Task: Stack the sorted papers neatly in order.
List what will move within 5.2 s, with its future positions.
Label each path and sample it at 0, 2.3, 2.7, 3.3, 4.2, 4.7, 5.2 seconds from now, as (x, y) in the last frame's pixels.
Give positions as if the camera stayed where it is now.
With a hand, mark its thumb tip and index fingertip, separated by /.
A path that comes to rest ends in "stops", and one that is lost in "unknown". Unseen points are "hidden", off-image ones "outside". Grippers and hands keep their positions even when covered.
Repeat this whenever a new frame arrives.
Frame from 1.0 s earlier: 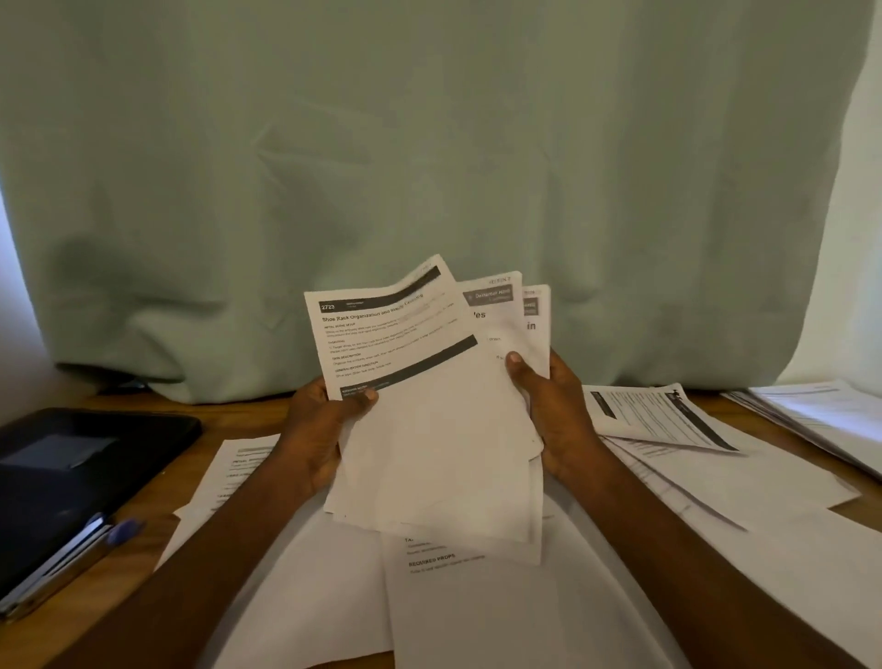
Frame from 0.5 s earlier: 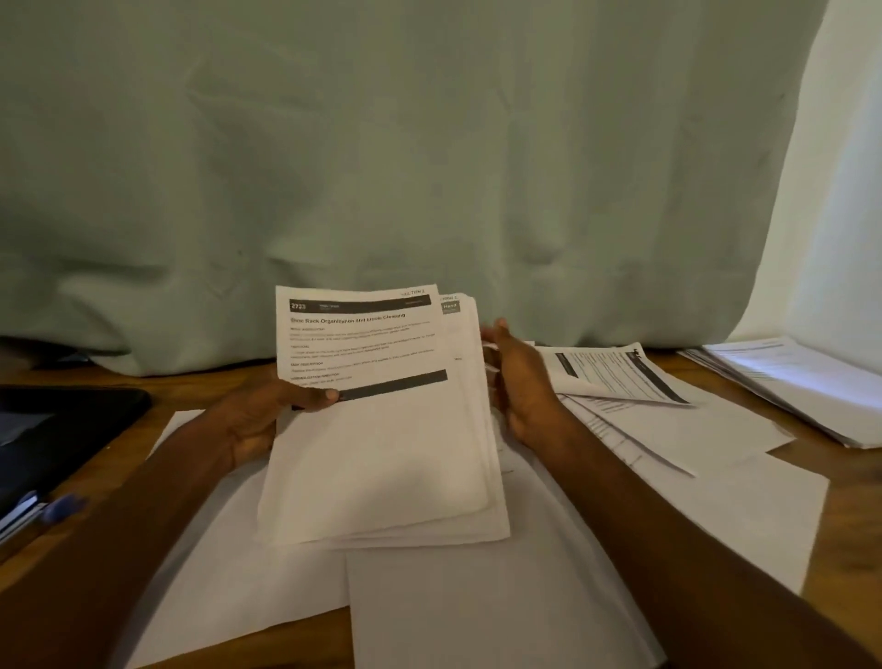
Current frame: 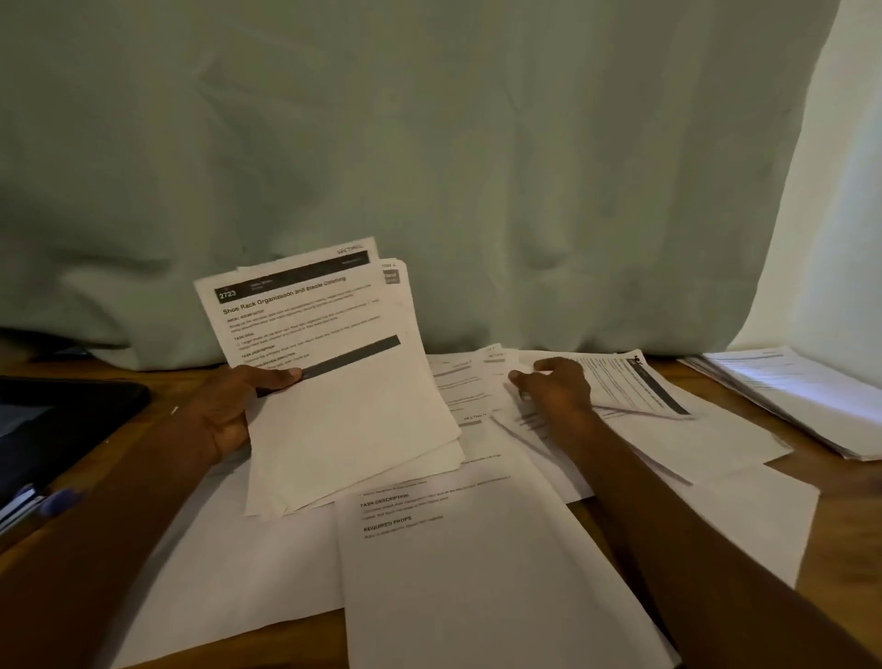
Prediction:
stack of printed papers with Shoe Rack title page: (331, 375) hidden hidden (265, 393) (287, 364) (291, 359) (290, 353)
white sheet with faint printed text: (471, 386) (452, 370) hidden hidden hidden hidden hidden
Finalize Oil Bottle Refill sheet: hidden hidden (483, 368) (460, 392) (488, 341) (530, 282) (550, 269)
right hand: (508, 372)/(534, 366) (527, 312)/(532, 308) (428, 367)/(429, 363) (503, 373)/(523, 392) (535, 342)/(544, 335) (566, 319)/(579, 315) (589, 307)/(601, 305)

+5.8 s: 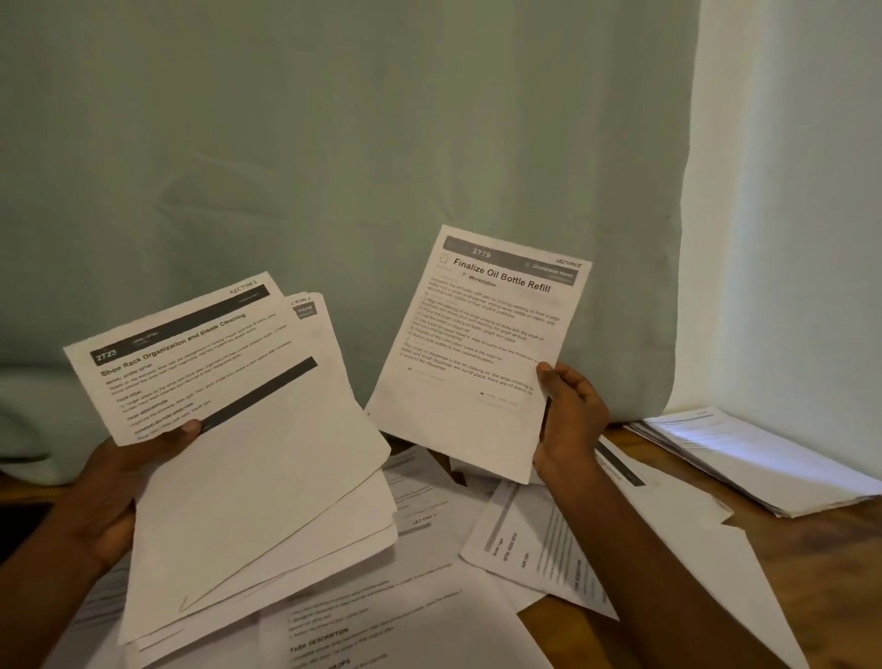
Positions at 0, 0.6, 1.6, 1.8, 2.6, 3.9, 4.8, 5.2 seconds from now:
stack of printed papers with Shoe Rack title page: (237, 441) (250, 436) (347, 397) (340, 406) (289, 396) (197, 412) (224, 429) (179, 426)
Finalize Oil Bottle Refill sheet: (485, 352) (407, 410) hidden hidden hidden hidden hidden hidden
large white sheet with task description text: (400, 628) (400, 628) (400, 628) (400, 628) outside outside outside outside
left hand: (183, 437)/(186, 394) (204, 423)/(203, 386) (293, 444)/(288, 405) (279, 447)/(282, 418) (267, 439)/(256, 412) (185, 449)/(170, 434) (210, 450)/(192, 448) (154, 451)/(140, 457)
right hand: (535, 371)/(543, 370) (443, 408)/(450, 402) (394, 421)/(402, 396) (372, 456)/(391, 421) (394, 603)/(404, 555) (346, 535)/(398, 510) (379, 510)/(378, 486) (385, 499)/(414, 484)

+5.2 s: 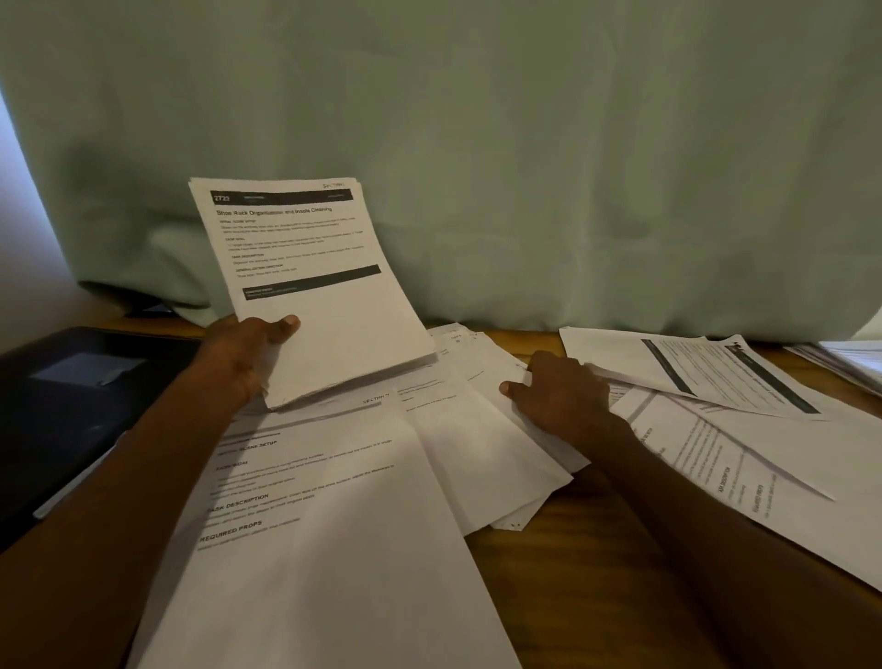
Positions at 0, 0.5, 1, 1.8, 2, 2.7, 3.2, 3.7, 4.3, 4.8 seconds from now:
stack of printed papers with Shoe Rack title page: (310, 287) (317, 289) (340, 263) (355, 325) (342, 343) (298, 309) (284, 296) (299, 300) (294, 296) (293, 295)
white sheet with grey header and short text: (507, 389) (537, 350) (546, 255) (387, 442) (353, 455) (331, 427) (335, 408) (339, 416) (334, 410) (327, 412)
thin curling white printed sheet: (475, 448) (475, 448) (475, 448) (475, 448) (475, 448) (475, 448) (440, 371) (455, 400) (444, 392) (426, 409)
left hand: (292, 306)/(279, 312) (302, 310)/(289, 310) (319, 301)/(310, 279) (314, 342)/(320, 323) (304, 353)/(317, 330) (265, 337)/(262, 315) (258, 325)/(256, 309) (269, 327)/(267, 308) stops
right hand: (502, 381)/(531, 372) (560, 336)/(572, 331) (639, 254)/(640, 247) (462, 344)/(460, 345) (525, 368)/(526, 361) (552, 365)/(558, 365) (392, 436)/(396, 399) (465, 403)/(518, 346) (471, 397)/(465, 373) (469, 396)/(482, 360)

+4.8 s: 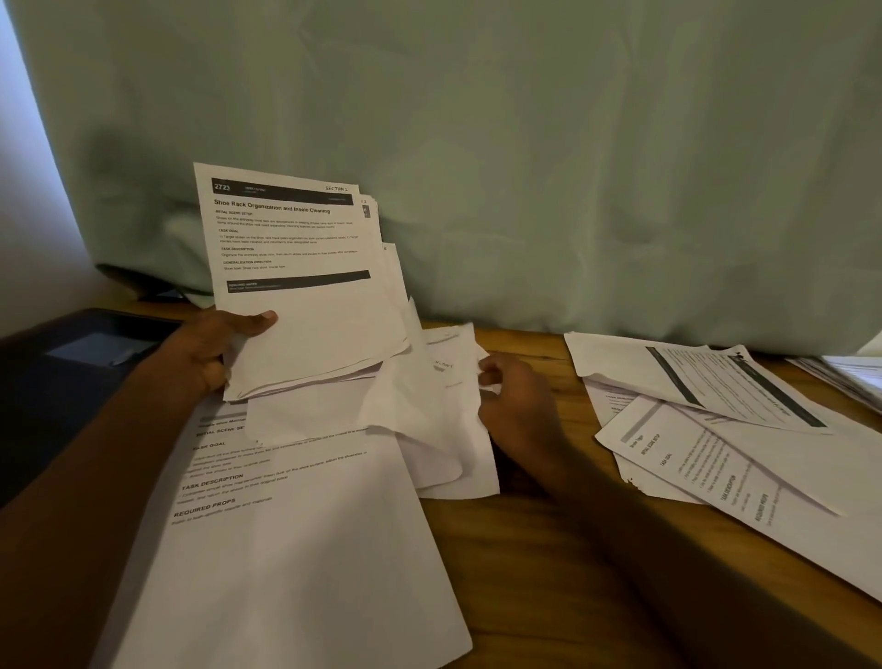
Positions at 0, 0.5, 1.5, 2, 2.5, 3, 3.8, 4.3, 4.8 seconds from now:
stack of printed papers with Shoe Rack title page: (300, 287) (302, 284) (196, 250) (187, 253) (201, 257) (211, 258) (215, 260) (213, 258) (241, 263)
white sheet with grey header and short text: (328, 403) (335, 400) (319, 312) (315, 309) (323, 318) (330, 325) (332, 329) (324, 318) (344, 325)
large white sheet with task description text: (283, 538) (283, 538) (336, 509) (306, 510) (501, 403) (573, 423) stops
large white sheet with task text and corner mark: hidden hidden (189, 490) (189, 490) (189, 490) (189, 490) (309, 510) (311, 526) (311, 526)
thin curling white printed sheet: (411, 407) (411, 407) (482, 363) (535, 374) hidden hidden hidden hidden hidden
left hand: (275, 320)/(276, 300) (277, 316)/(278, 301) (184, 283)/(179, 285) (181, 283)/(186, 300) (192, 287)/(185, 295) (201, 291)/(196, 294) (210, 296)/(203, 291) (205, 295)/(210, 300) (237, 296)/(233, 302)
right hand: (467, 394)/(482, 359) (511, 392)/(522, 379) (411, 424)/(424, 397) (346, 459)/(352, 406) (457, 402)/(443, 389) (517, 413)/(503, 391) (394, 453)/(413, 396) (475, 401)/(497, 394) (549, 382)/(552, 348)

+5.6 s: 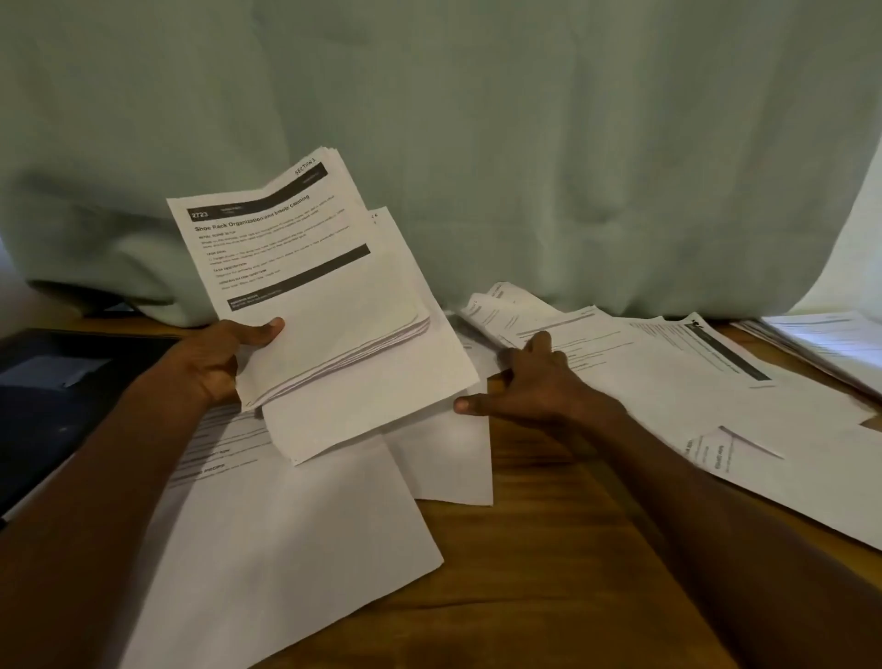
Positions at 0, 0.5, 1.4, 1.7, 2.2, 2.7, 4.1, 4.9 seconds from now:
stack of printed papers with Shoe Rack title page: (303, 283) (282, 279) (374, 291) (387, 275) (490, 273) (474, 287) (423, 215) (449, 278)
white sheet with grey header and short text: (379, 379) (364, 363) (427, 402) (438, 399) (553, 376) (546, 387) (513, 339) (535, 386)
printed sheet with two black bands: (703, 348) (703, 348) (703, 348) (703, 348) (703, 348) (683, 379) (642, 295) (441, 451)
left hand: (285, 327)/(283, 319) (262, 314)/(269, 311) (343, 321)/(345, 318) (358, 314)/(377, 298) (472, 313)/(481, 297) (459, 326)/(456, 307) (414, 272)/(416, 265) (437, 318)/(442, 295)
right hand: (452, 402)/(496, 357) (441, 396)/(444, 383) (563, 349)/(592, 349) (526, 359)/(545, 384) (599, 421)/(604, 426) (729, 376)/(763, 399) (647, 353)/(652, 354) (660, 379)/(694, 374)

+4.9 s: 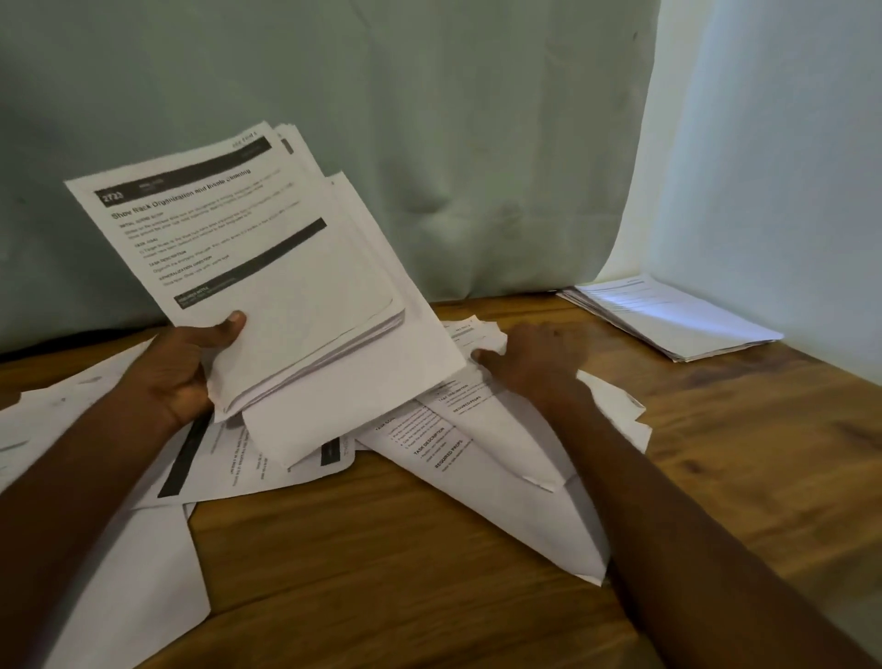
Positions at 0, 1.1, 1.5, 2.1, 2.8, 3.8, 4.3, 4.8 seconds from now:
stack of printed papers with Shoe Rack title page: (252, 276) (247, 274) (260, 283) (294, 280) (239, 215) (314, 270) (307, 272) (263, 191)
white sheet with grey header and short text: (361, 375) (350, 378) (355, 393) (384, 413) (367, 350) hidden hidden hidden
white sheet with grey header and section label: hidden (472, 364) (477, 357) (486, 303) (442, 157) hidden hidden hidden
white sheet with creased corners: (503, 421) (432, 453) (436, 450) (436, 450) (436, 450) (436, 450) hidden hidden
left hand: (242, 319)/(249, 295) (232, 320)/(237, 291) (241, 324)/(243, 296) (266, 322)/(265, 293) (214, 267)/(216, 236) (258, 279)/(214, 234) (210, 268)/(176, 195) (163, 354)/(62, 245)
right hand: (474, 352)/(507, 344) (471, 319)/(474, 348) (464, 327)/(491, 342) (503, 274)/(512, 278) (509, 117)/(506, 100) (383, 242)/(368, 244) (378, 274)/(383, 225) (396, 255)/(420, 199)

